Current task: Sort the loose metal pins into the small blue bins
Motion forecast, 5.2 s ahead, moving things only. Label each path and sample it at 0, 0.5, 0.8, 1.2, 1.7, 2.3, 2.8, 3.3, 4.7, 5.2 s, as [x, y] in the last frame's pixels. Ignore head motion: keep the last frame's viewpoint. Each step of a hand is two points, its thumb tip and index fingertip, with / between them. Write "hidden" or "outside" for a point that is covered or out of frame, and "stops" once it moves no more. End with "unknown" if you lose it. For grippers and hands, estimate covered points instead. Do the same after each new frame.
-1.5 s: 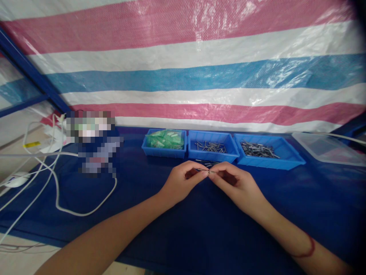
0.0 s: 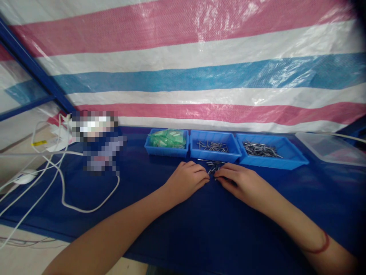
metal pin: [208, 173] [210, 171] [210, 170] [210, 172] [216, 169] hidden hidden hidden hidden hidden
left hand: [209, 182]/[209, 181] [212, 180]/[213, 170] [209, 171]/[210, 172] [208, 171]/[209, 172] [210, 173]/[210, 174] [209, 178]/[214, 174] [209, 181]/[209, 182] [209, 172]/[212, 172] [220, 195]/[228, 185] [216, 189]/[219, 187]
right hand: [221, 179]/[213, 180] [221, 174]/[212, 171] [216, 177]/[211, 172] [212, 179]/[206, 179] [220, 172]/[219, 172] [250, 155]/[249, 152] [243, 156]/[239, 151] [219, 174]/[215, 175] [263, 143]/[263, 139] [248, 152]/[244, 150]

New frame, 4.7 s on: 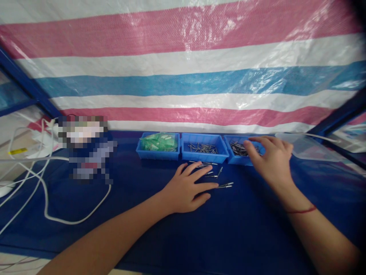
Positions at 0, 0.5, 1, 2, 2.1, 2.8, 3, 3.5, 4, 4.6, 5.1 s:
metal pin: [212, 176] [210, 180] [210, 182] [202, 176] [203, 175] [202, 173] [203, 170] hidden hidden hidden hidden
left hand: [210, 196]/[218, 186] [207, 190]/[209, 188] [205, 186]/[203, 187] [202, 175]/[200, 177] [202, 175]/[201, 173] [200, 172]/[201, 171] [199, 172]/[200, 171] [205, 188]/[208, 175] [199, 180]/[204, 178] [196, 171]/[202, 170] [195, 168]/[199, 168]
right hand: [247, 144]/[247, 141] [234, 153]/[231, 152] [215, 171]/[214, 174] [205, 178]/[203, 179] [206, 177]/[204, 178] [203, 178]/[201, 179] [206, 174]/[204, 174] [252, 142]/[255, 139] [241, 149]/[239, 148] [205, 180]/[201, 177] [205, 174]/[203, 175]

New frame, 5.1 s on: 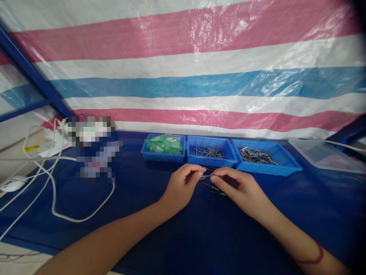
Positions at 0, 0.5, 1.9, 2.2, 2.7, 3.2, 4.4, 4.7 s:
left hand: [201, 173]/[204, 172] [211, 185]/[212, 189] [199, 187]/[206, 176] [197, 187]/[205, 177] [200, 182]/[202, 180] [202, 178]/[206, 174] [212, 188]/[212, 185] [206, 183]/[206, 186]
right hand: [212, 179]/[209, 180] [213, 181]/[212, 180] [223, 179]/[221, 177] [215, 184]/[212, 180] [211, 182]/[208, 182] [212, 178]/[209, 178] [251, 153]/[248, 152] [218, 180]/[214, 179]

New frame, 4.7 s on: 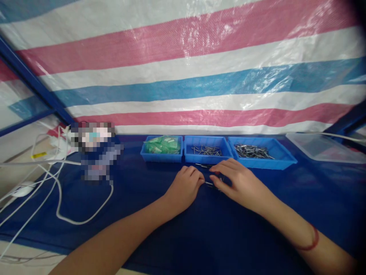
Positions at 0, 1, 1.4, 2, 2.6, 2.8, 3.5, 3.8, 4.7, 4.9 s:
metal pin: [208, 183] [204, 172] [223, 156] hidden hidden hidden hidden hidden hidden hidden
metal pin: [217, 188] [217, 188] [217, 188] [213, 184] [203, 179] [204, 179] [203, 170] [205, 171] [223, 157] hidden
left hand: [203, 179]/[203, 183] [201, 173]/[202, 172] [208, 183]/[211, 172] [212, 194]/[216, 191] [201, 178]/[207, 177] [201, 178]/[207, 176] [200, 172]/[200, 170] [203, 174]/[202, 171] [211, 184]/[208, 169] [227, 208]/[230, 194]
right hand: [213, 176]/[210, 175] [209, 176]/[206, 177] [228, 161]/[227, 162] [229, 159]/[228, 154] [208, 181]/[205, 180] [208, 181]/[206, 182] [209, 172]/[208, 175] [207, 173]/[205, 176] [226, 161]/[225, 160] [247, 146]/[251, 139]

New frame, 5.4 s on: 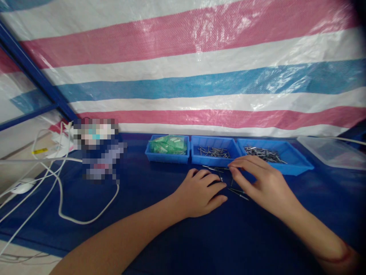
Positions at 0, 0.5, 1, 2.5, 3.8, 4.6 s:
metal pin: hidden [223, 181] [222, 181] [217, 179] [264, 147] hidden
metal pin: hidden hidden hidden hidden [242, 202] [221, 176]
left hand: [227, 200]/[227, 188] [224, 198]/[227, 187] [222, 197]/[224, 192] [212, 180]/[216, 181] [235, 205]/[242, 193] [219, 178]/[219, 178]
right hand: [234, 171]/[229, 170] [229, 183]/[222, 181] [228, 181]/[218, 179] [223, 183]/[217, 184] [267, 150]/[264, 150] [224, 178]/[215, 177]

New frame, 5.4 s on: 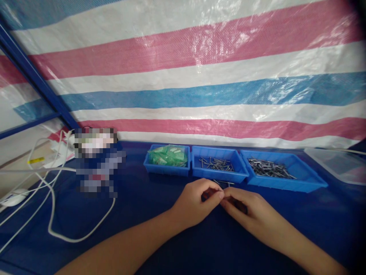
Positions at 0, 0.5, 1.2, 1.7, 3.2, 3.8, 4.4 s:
metal pin: hidden hidden hidden hidden [221, 189] [224, 187] [229, 181]
left hand: [223, 195]/[225, 196] [222, 196]/[227, 196] [223, 199]/[226, 199] [223, 194]/[225, 194] [215, 187]/[220, 191] [221, 190]/[226, 195] [221, 190]/[221, 188]
right hand: [222, 201]/[224, 211] [222, 199]/[224, 210] [221, 202]/[223, 212] [222, 199]/[218, 200] [225, 198]/[221, 192] [227, 194]/[222, 192] [239, 186]/[236, 187]

